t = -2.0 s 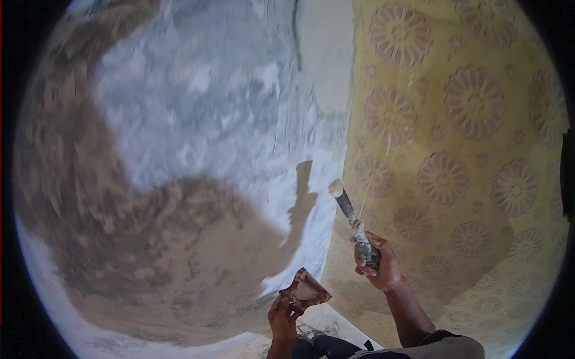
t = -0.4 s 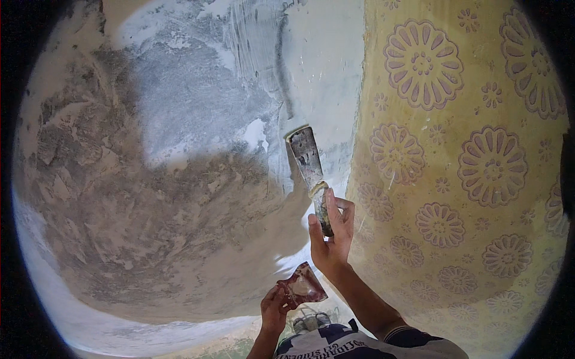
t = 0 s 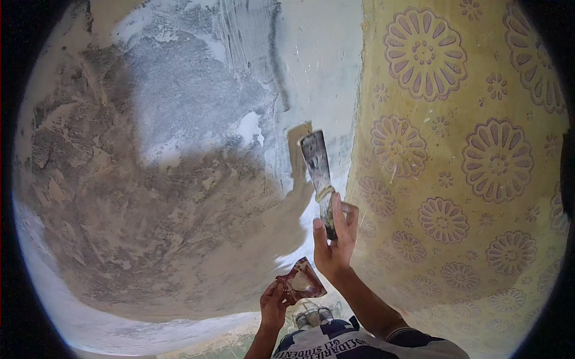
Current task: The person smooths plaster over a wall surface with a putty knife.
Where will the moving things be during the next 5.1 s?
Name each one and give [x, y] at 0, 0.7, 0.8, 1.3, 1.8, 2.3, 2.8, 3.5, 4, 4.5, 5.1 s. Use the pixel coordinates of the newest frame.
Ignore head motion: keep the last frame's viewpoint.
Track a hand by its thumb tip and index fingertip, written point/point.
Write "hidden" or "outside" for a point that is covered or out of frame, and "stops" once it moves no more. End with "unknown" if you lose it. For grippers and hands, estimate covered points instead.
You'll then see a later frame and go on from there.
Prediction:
narrow metal putty knife: [322, 184] [316, 194] [321, 182] [319, 173] [310, 169] [311, 164] [312, 160] [312, 188] [308, 185] [320, 167] [318, 188]
wide red plastic scraper: [300, 282] [294, 283] [291, 283] [284, 286] [280, 292] [281, 292] [282, 290] [281, 289] [283, 287] stops
left hand: [281, 287]/[286, 281] [274, 288]/[279, 282] [272, 288]/[277, 285] [265, 293]/[269, 287] [261, 300]/[265, 294] [263, 300]/[266, 294] [264, 299]/[267, 292] stops
right hand: [317, 222]/[334, 194] [314, 224]/[327, 198] [317, 219]/[330, 191] [318, 209]/[329, 181] [308, 210]/[319, 183] [310, 202]/[323, 175] [311, 200]/[323, 171] [311, 217]/[323, 192] [308, 216]/[319, 191] [318, 200]/[329, 175] [319, 215]/[328, 193]

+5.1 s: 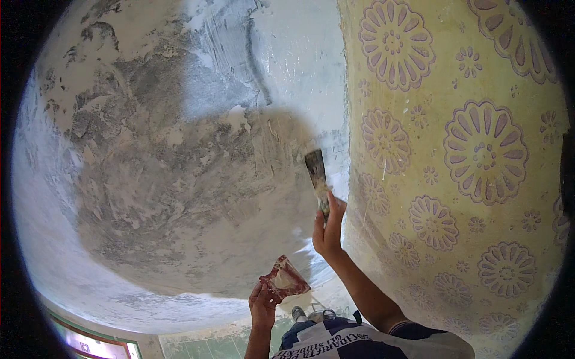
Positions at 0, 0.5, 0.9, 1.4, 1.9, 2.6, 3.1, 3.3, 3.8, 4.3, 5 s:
narrow metal putty knife: [320, 185] [323, 188] [323, 175] [323, 251] [315, 269] [332, 267] [325, 274] [319, 272] [344, 207] [338, 180] [332, 173]
wide red plastic scraper: [284, 279] [285, 280] [285, 278] [291, 272] [291, 275] [270, 259] [282, 265] [282, 268] [283, 272] [276, 274] [278, 275]
left hand: [265, 285]/[268, 281] [265, 285]/[269, 281] [265, 285]/[269, 280] [268, 271]/[275, 265] [268, 267]/[275, 261] [248, 266]/[249, 258] [264, 273]/[261, 265] [264, 275]/[262, 267] [264, 276]/[269, 269] [258, 279]/[261, 274] [257, 279]/[263, 274]
right hand: [319, 211]/[330, 190] [322, 212]/[333, 192] [322, 203]/[333, 183] [340, 255]/[324, 259] [325, 267]/[325, 264] [347, 271]/[336, 278] [340, 279]/[333, 286] [337, 276]/[327, 283] [358, 231]/[341, 221] [332, 207]/[346, 184] [327, 203]/[339, 182]

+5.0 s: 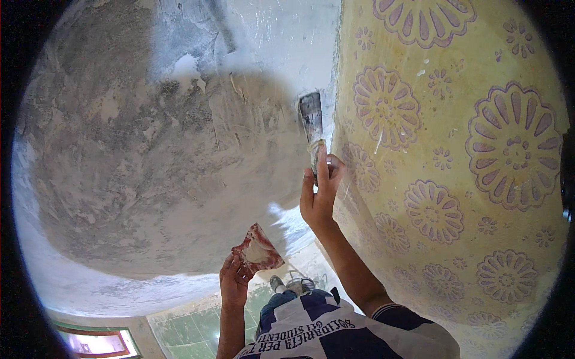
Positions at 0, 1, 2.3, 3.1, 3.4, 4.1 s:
narrow metal putty knife: [315, 139] [314, 137] [334, 144] [294, 237] [280, 259] [308, 250]
wide red plastic scraper: [257, 251] [257, 251] [254, 253] [264, 259] [262, 261] [236, 247]
left hand: [235, 258]/[241, 251] [237, 258]/[242, 250] [234, 261]/[241, 251] [240, 254]/[247, 246] [238, 256]/[247, 248] [214, 259]/[214, 250]
right hand: [309, 174]/[324, 149] [307, 174]/[321, 148] [321, 177]/[338, 154] [315, 251]/[297, 240] [298, 265]/[288, 250] [331, 253]/[317, 256]

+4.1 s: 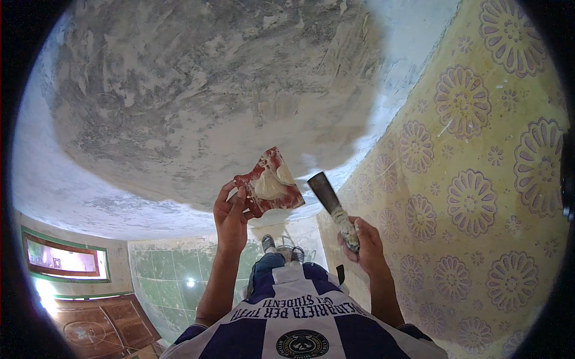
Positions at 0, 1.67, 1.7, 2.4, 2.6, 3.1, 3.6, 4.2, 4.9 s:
narrow metal putty knife: [337, 211] [402, 127] [404, 125] [400, 109] [395, 114] [403, 109] [401, 118] [392, 129] [397, 124]
wide red plastic scraper: [269, 185] [285, 195] [285, 194] [288, 194] stops
left hand: [241, 191]/[243, 182] [263, 190]/[267, 184] [263, 189]/[268, 184] [267, 188]/[272, 183] stops
right hand: [359, 220]/[342, 220] [394, 160]/[395, 136] [393, 157]/[397, 134] [377, 133]/[401, 121] [372, 138]/[395, 126] [382, 135]/[406, 121] [381, 145]/[404, 130] [374, 149]/[395, 137] [376, 147]/[397, 135]

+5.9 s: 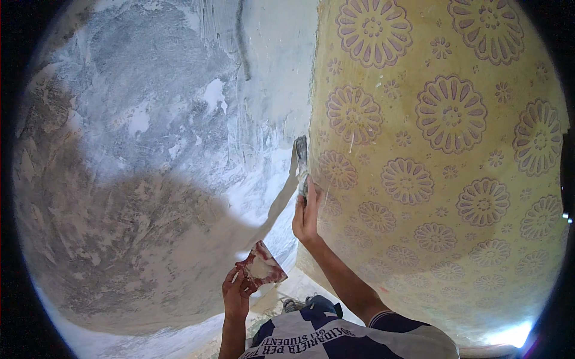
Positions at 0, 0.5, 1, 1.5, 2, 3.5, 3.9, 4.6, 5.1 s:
narrow metal putty knife: [303, 171] [306, 141] [313, 136] [300, 174] [295, 166] [304, 176] [304, 146] [302, 152] [299, 148]
right hand: [302, 196]/[311, 176] [302, 173]/[313, 151] [308, 170]/[319, 147] [300, 198]/[308, 180] [293, 194]/[302, 173] [303, 202]/[310, 183] [302, 178]/[310, 158] [300, 181]/[308, 162] [299, 181]/[306, 160]

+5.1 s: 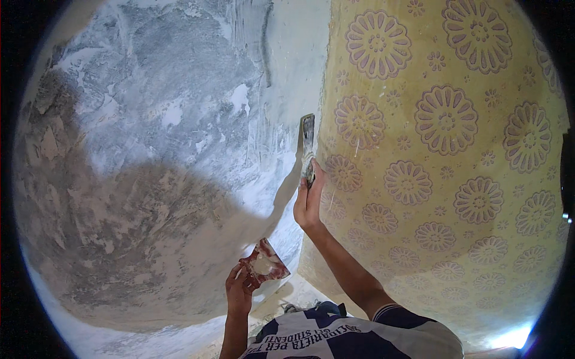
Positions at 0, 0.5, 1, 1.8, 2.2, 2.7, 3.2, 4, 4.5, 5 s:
narrow metal putty knife: [308, 153] [310, 185] [319, 227] [322, 259] [336, 264] [326, 266] [322, 240] [297, 169] [298, 164] [296, 164]
wide red plastic scraper: [263, 264] [261, 264] [270, 256] [269, 259] [268, 249] [282, 249] [276, 255] [261, 267] [262, 267] [258, 270]
left hand: [244, 268]/[247, 263] [242, 269]/[248, 264] [249, 258]/[253, 254] [249, 254]/[256, 248] [248, 255]/[249, 250] [265, 257]/[263, 251] [257, 259]/[257, 254] [243, 272]/[243, 267] [244, 272]/[245, 268] [239, 275]/[240, 270]
right hand: [307, 184]/[314, 165] [306, 212]/[313, 195] [334, 239]/[322, 231] [333, 268]/[328, 255] [357, 269]/[344, 269] [348, 271]/[336, 273] [343, 251]/[324, 246] [297, 199]/[305, 176] [297, 196]/[307, 174] [295, 195]/[305, 175]

